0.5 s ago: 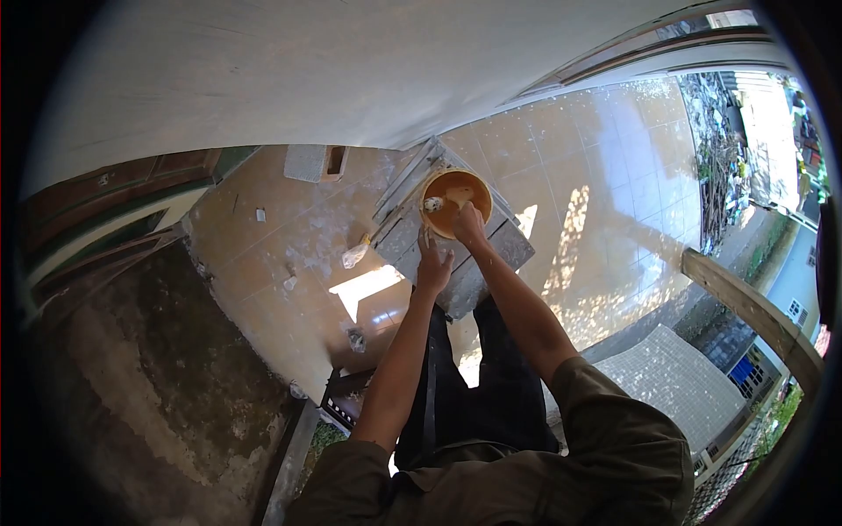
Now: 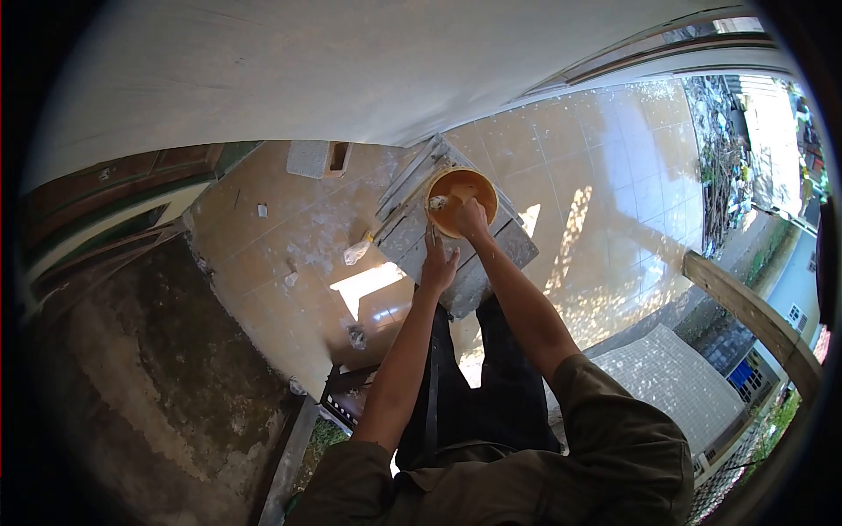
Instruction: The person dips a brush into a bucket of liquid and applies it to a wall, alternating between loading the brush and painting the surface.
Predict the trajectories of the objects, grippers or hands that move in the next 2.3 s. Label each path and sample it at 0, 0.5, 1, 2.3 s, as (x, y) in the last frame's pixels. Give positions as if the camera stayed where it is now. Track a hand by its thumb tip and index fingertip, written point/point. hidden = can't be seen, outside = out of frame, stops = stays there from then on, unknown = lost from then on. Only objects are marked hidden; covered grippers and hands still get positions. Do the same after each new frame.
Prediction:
wooden-handled paintbrush: (463, 195) (461, 193) (465, 199) (483, 220)
right hand: (458, 203)/(463, 208) (445, 209)/(459, 206) (458, 209)/(467, 209) (497, 256)/(501, 257)

